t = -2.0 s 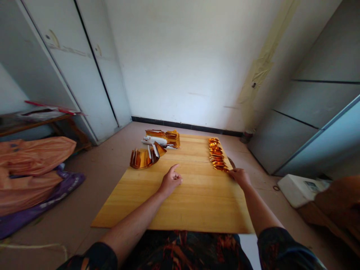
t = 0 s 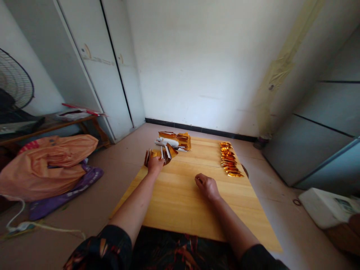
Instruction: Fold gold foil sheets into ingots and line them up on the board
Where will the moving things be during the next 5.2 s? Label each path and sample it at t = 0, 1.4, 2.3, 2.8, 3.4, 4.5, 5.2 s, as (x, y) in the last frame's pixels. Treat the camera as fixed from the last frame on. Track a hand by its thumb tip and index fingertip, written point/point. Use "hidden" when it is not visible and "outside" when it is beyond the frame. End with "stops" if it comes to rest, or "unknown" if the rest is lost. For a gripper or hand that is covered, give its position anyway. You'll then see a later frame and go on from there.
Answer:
gold foil sheet with white back: (156, 155) (189, 173) (191, 195) (192, 198) (186, 184) stops
left hand: (163, 160)/(163, 161) (198, 180)/(196, 173) (178, 181)/(184, 175) (186, 196)/(191, 188) (178, 186)/(186, 180) (181, 186)/(184, 179) (183, 186)/(185, 187)
right hand: (197, 179)/(195, 180) (201, 175)/(196, 165) (198, 193)/(193, 188) (198, 195)/(192, 189) (195, 183)/(193, 184) (194, 180)/(194, 175) (196, 182)/(197, 184)

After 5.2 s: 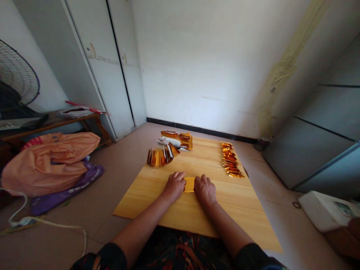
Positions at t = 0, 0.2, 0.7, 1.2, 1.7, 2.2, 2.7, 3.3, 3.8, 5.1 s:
gold foil sheet with white back: (189, 184) (191, 184) (190, 184) (192, 180) (197, 173) (197, 173) (197, 173) (196, 175) (196, 175) (195, 172)
left hand: (184, 185)/(186, 187) (185, 186)/(186, 187) (185, 190)/(187, 184) (184, 182)/(190, 178) (192, 175)/(196, 171) (190, 176)/(195, 171) (189, 176)/(195, 171) (192, 178)/(195, 171) (192, 179)/(194, 171) (189, 171)/(187, 173)
right hand: (198, 182)/(198, 183) (200, 183)/(200, 184) (194, 189)/(191, 190) (197, 186)/(195, 186) (199, 178)/(201, 178) (195, 177)/(202, 175) (207, 181)/(206, 180) (201, 179)/(199, 180) (201, 180)/(199, 180) (202, 171)/(203, 169)

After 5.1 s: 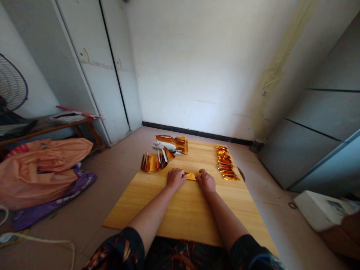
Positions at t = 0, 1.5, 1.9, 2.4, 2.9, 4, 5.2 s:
left hand: (185, 175)/(183, 177) (189, 177)/(189, 180) (187, 181)/(189, 183) (187, 182)/(189, 183) (187, 182)/(189, 183) (182, 178)/(188, 173) (183, 181)/(185, 181)
right hand: (198, 175)/(199, 173) (197, 176)/(198, 177) (198, 176)/(199, 178) (193, 178)/(197, 173) (200, 180)/(200, 174) (197, 180)/(195, 176) (198, 184)/(195, 186)

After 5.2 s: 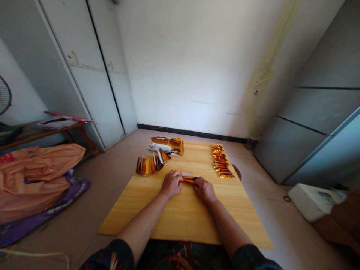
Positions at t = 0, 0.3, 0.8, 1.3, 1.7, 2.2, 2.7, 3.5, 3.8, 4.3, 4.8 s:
left hand: (179, 182)/(182, 182) (182, 179)/(182, 182) (182, 177)/(181, 180) (181, 178)/(180, 180) (182, 179)/(183, 177) (184, 180)/(185, 183) (182, 183)/(184, 185) (186, 181)/(183, 181) (182, 180)/(183, 180) (179, 180)/(182, 173) (178, 182)/(181, 180)
right hand: (195, 184)/(192, 186) (195, 182)/(192, 183) (198, 181)/(197, 179) (198, 181)/(197, 181) (198, 181)/(197, 180) (196, 179)/(193, 180) (188, 181)/(193, 177) (200, 181)/(197, 182) (200, 180)/(197, 182) (201, 180)/(199, 174) (197, 181)/(198, 180)

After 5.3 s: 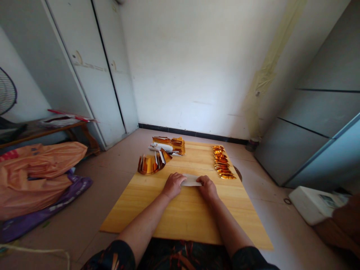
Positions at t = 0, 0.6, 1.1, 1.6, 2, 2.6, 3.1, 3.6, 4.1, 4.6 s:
left hand: (179, 183)/(186, 182) (176, 187)/(184, 187) (183, 186)/(182, 189) (185, 186)/(185, 188) (186, 186)/(186, 187) (189, 188)/(190, 185) (187, 187)/(190, 186) (188, 187)/(191, 185) (188, 187)/(188, 188) (188, 186)/(190, 186)
right hand: (200, 186)/(197, 183) (202, 188)/(196, 189) (200, 185)/(196, 188) (193, 182)/(189, 183) (190, 181)/(191, 179) (203, 180)/(201, 175) (200, 179)/(196, 173) (200, 178)/(195, 173) (194, 181)/(191, 180) (193, 182)/(191, 182)

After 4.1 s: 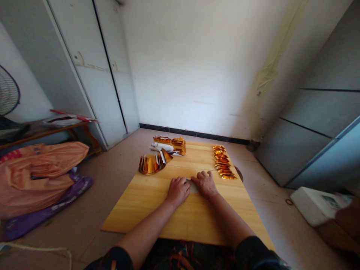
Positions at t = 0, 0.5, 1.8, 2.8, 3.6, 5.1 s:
left hand: (189, 187)/(189, 188) (189, 187)/(192, 186) (189, 188)/(189, 188) (188, 196)/(191, 188) (188, 190)/(189, 189) (187, 188)/(188, 188)
right hand: (195, 181)/(192, 180) (194, 182)/(192, 182) (202, 182)/(202, 180) (195, 194)/(194, 188) (195, 191)/(193, 190) (194, 186)/(193, 188)

